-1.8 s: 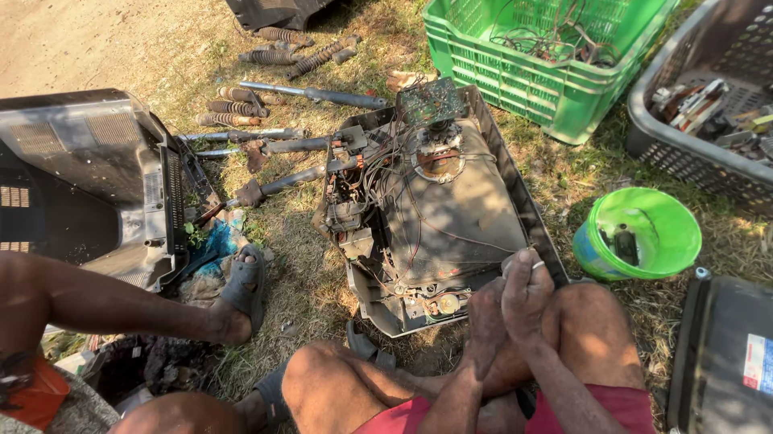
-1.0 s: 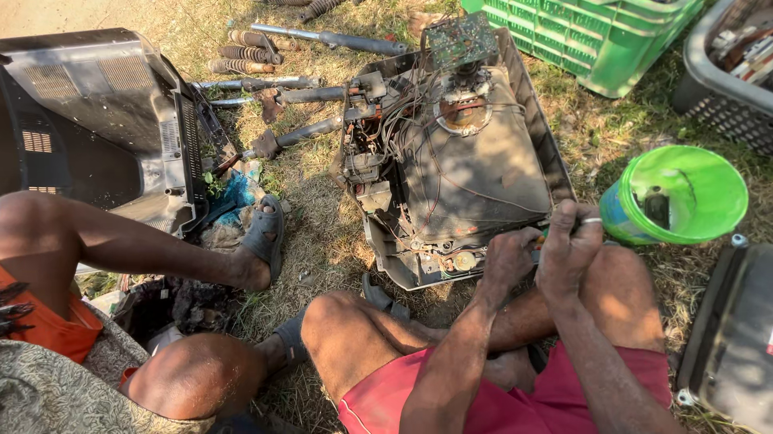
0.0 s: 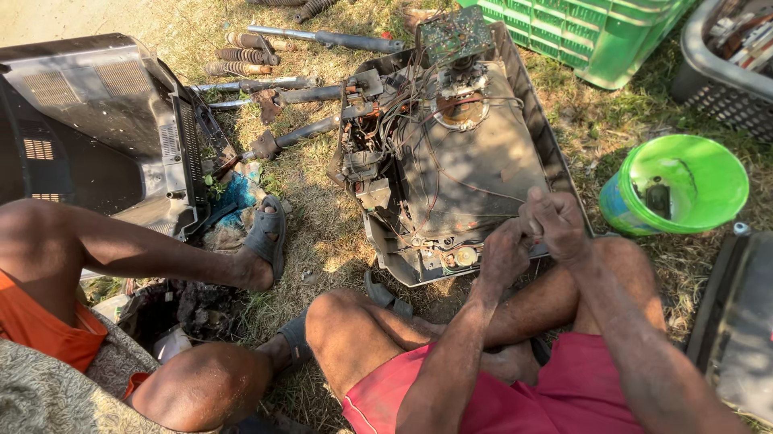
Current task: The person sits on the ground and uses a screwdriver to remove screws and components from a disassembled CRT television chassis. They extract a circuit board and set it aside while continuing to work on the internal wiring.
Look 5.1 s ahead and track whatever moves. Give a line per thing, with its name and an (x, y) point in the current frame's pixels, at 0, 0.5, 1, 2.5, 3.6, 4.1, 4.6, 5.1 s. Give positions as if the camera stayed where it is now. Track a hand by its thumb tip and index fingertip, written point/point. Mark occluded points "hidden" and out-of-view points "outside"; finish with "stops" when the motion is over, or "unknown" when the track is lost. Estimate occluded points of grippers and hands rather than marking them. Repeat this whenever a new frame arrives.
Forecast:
green-handled screwdriver: (531, 231) (538, 227) (544, 222) (548, 220) (548, 208) (545, 222) (544, 208) (509, 207)
left hand: (533, 238)/(532, 229) (531, 232)/(526, 227) (541, 232)/(535, 229) (533, 232)/(541, 214) (538, 229)/(533, 225) (544, 230)/(536, 229) (537, 229)/(528, 223) (523, 232)/(506, 229)
right hand: (547, 185)/(542, 223) (536, 182)/(544, 218) (567, 183)/(556, 198) (571, 182)/(546, 203) (532, 208)/(556, 196) (528, 216)/(535, 204) (529, 214)/(538, 196) (528, 227)/(522, 222)

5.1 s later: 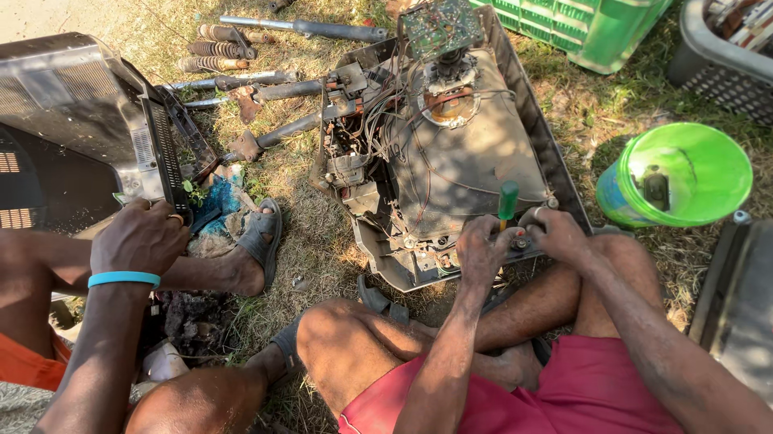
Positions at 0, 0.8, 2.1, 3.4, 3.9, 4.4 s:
green-handled screwdriver: (506, 207) (482, 215) (418, 248) (421, 237) (411, 245) hidden
left hand: (522, 233)/(504, 230) (510, 235)/(490, 230) (418, 254)/(420, 239) (416, 245)/(426, 232) (417, 251)/(419, 238) (411, 244)/(406, 234)
right hand: (526, 226)/(520, 220) (497, 237)/(496, 229) (407, 215)/(419, 243) (403, 203)/(412, 231) (386, 226)/(408, 245) (371, 214)/(378, 232)

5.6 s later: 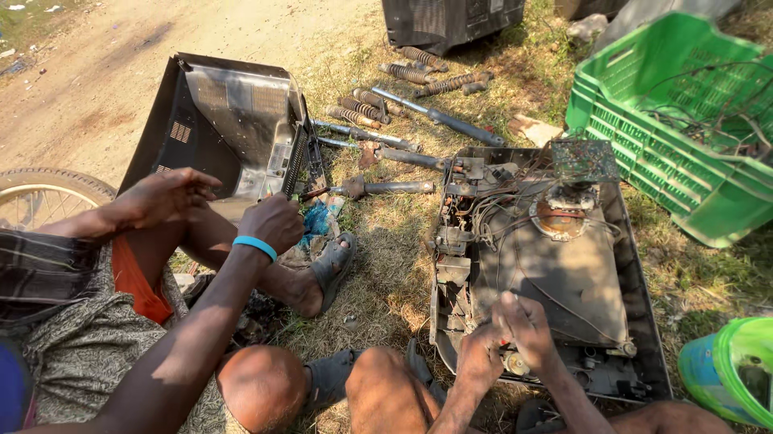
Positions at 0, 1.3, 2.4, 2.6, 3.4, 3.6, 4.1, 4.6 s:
left hand: (320, 235)/(313, 239) (249, 219)/(242, 220) (231, 182)/(257, 183) (232, 183)/(259, 185) (239, 187)/(253, 184) (239, 185)/(259, 182) (238, 185)/(265, 179) (237, 187)/(264, 178)
right hand: (508, 294)/(502, 323) (511, 293)/(495, 313) (485, 301)/(476, 300) (481, 285)/(484, 307) (491, 299)/(484, 306) (475, 287)/(483, 311) (483, 283)/(483, 312) (488, 287)/(482, 311)

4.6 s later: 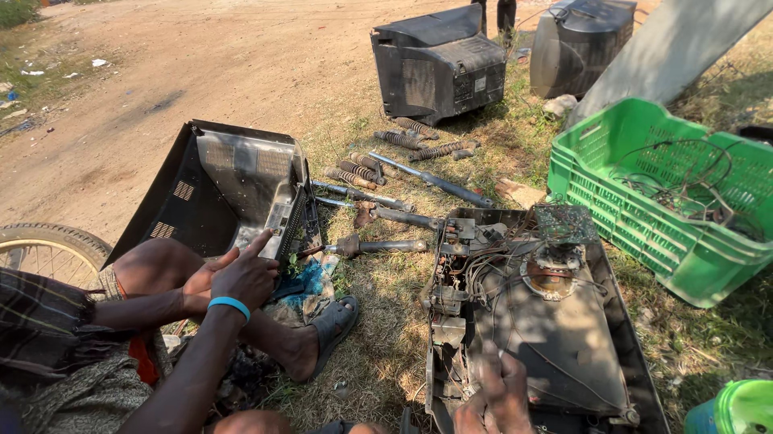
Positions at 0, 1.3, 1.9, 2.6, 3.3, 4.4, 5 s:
green-handled screwdriver: hidden hidden (491, 379) (498, 380) (497, 390) (486, 393) (462, 372)
left hand: (238, 249)/(265, 241) (233, 255)/(258, 244) (242, 257)/(268, 246) (238, 253)/(260, 240) (235, 250)/(255, 239) (232, 257)/(247, 250) (231, 258)/(245, 247)
right hand: (485, 350)/(480, 377) (496, 365)/(494, 359) (475, 373)/(491, 362) (485, 378)/(491, 370) (484, 389)/(500, 374) (494, 397)/(477, 360) (488, 433)/outside

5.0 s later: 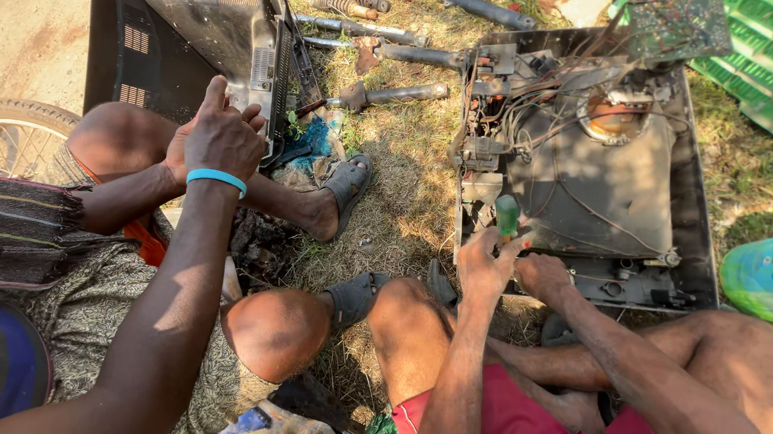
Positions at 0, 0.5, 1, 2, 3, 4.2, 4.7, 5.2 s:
green-handled screwdriver: (507, 221) (518, 216) (516, 218) (524, 219) (530, 229) (556, 261) (554, 262) (552, 256)
left hand: (217, 102)/(230, 86) (219, 101)/(227, 82) (223, 107)/(244, 89) (227, 108)/(238, 112) (219, 110)/(233, 93) (248, 158)/(243, 151) (204, 116)/(226, 101) (220, 109)/(251, 120)
right hand: (520, 271)/(522, 273) (518, 267)/(523, 269) (516, 266)/(519, 269) (530, 274)/(530, 270) (676, 249)/(685, 251) (587, 216)/(587, 256) (573, 225)/(573, 262) (573, 223)/(573, 258)

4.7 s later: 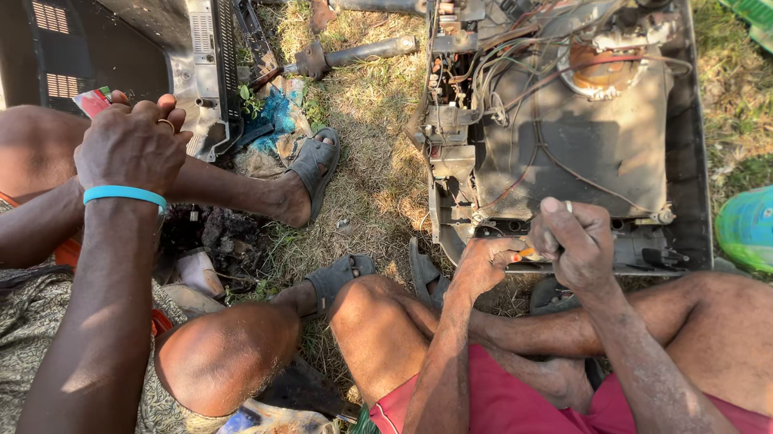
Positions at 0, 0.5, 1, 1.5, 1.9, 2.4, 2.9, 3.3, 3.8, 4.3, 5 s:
green-handled screwdriver: (534, 251) (532, 242) (519, 248) hidden hidden hidden hidden hidden hidden hidden (546, 268)
left hand: (105, 109)/(130, 87) (127, 97)/(169, 107) (176, 153)/(167, 148) (118, 82)/(121, 70) (112, 79)/(131, 73) (114, 70)/(154, 64) (119, 76)/(153, 58) (104, 71)/(158, 72) (105, 72)/(154, 71) (110, 79)/(129, 59) (114, 87)/(126, 67)
right hand: (555, 206)/(556, 247) (555, 203)/(556, 241) (527, 234)/(542, 268) (501, 234)/(497, 256) (515, 238)/(503, 263) (542, 243)/(526, 258) (529, 219)/(518, 236) (538, 233)/(518, 247) (539, 229)/(525, 255) (516, 241)/(514, 267) (562, 239)/(543, 249)

